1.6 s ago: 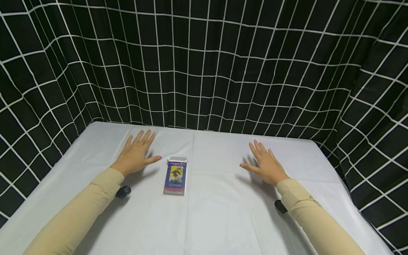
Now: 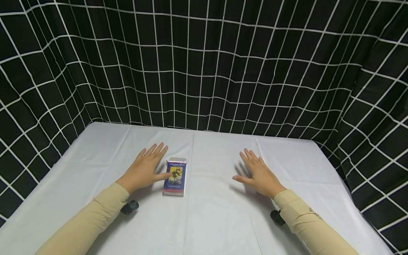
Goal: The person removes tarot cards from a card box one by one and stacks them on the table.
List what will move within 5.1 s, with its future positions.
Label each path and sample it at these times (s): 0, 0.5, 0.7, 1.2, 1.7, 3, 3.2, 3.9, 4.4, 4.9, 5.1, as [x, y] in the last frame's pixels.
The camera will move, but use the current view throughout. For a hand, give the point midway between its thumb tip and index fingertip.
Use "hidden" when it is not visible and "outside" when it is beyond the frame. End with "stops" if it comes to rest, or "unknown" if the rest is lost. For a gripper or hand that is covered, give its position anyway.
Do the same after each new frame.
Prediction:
purple tarot card box: [175, 177] [175, 177] [175, 177] [175, 177] [175, 177] [177, 177] [177, 177] [183, 176] stops
left hand: [181, 157] [183, 160] [184, 162] [185, 166] [185, 167] [191, 169] [189, 167] [195, 168] [195, 172] stops

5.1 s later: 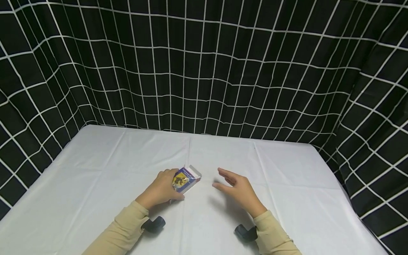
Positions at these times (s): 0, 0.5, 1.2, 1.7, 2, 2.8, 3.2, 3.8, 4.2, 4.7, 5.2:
yellow tarot card with red-robed figure: hidden hidden [196, 177] [197, 174] [199, 176] [203, 179] [203, 178] [206, 180] stops
left hand: [192, 179] [191, 179] [192, 175] [192, 171] [193, 171] stops

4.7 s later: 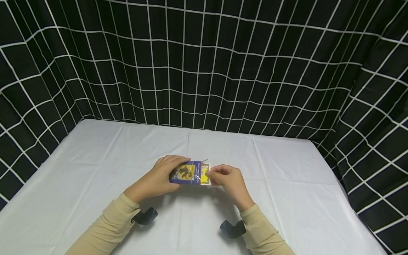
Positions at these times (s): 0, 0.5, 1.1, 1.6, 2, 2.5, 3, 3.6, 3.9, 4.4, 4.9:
purple tarot card box: [186, 173] [183, 172] [183, 171] [185, 173] [183, 173] [181, 170] [181, 170] stops
yellow tarot card with red-robed figure: [205, 174] [205, 173] [207, 173] [209, 175] [209, 175] [211, 172] [212, 172] [213, 172] [215, 171] [220, 167] [222, 163]
right hand: [217, 169] [220, 168] [222, 169] [223, 167] [225, 166] [229, 164] [232, 163] [235, 164] [237, 163] [242, 160] [245, 159]

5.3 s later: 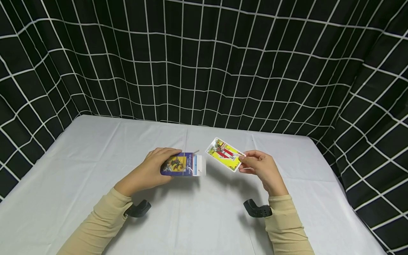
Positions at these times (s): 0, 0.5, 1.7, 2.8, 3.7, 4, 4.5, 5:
yellow tarot card with red-robed figure: [225, 154] [228, 155] [230, 160] stops
right hand: [246, 154] [246, 157] [241, 165] [240, 168] [237, 171] [236, 172] [237, 172] [237, 160]

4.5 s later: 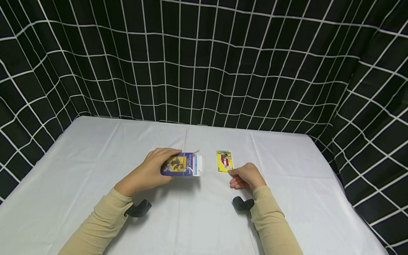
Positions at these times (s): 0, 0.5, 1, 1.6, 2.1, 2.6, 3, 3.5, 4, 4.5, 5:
white tarot card with juggler figure: [195, 164] [195, 165] [196, 166] [197, 167] [198, 169] [199, 169] [199, 169] [200, 170] [201, 169] stops
right hand: [236, 170] [235, 158] [227, 156] [219, 157] [216, 157] [213, 159] [212, 159] [210, 160] [213, 160] [216, 158] [220, 157]

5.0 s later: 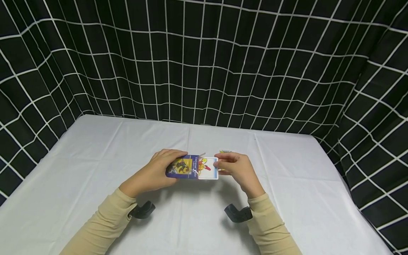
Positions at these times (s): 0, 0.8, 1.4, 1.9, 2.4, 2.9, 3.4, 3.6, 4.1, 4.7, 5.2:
white tarot card with juggler figure: [207, 168] [210, 168] [212, 169] [216, 168] [221, 166] [223, 163] [225, 158] [225, 156] [228, 153] [229, 157] [229, 158]
right hand: [223, 158] [228, 157] [233, 158] [238, 158] [243, 157] [246, 156] [247, 155] [248, 154] [249, 154] [247, 160] [245, 162]

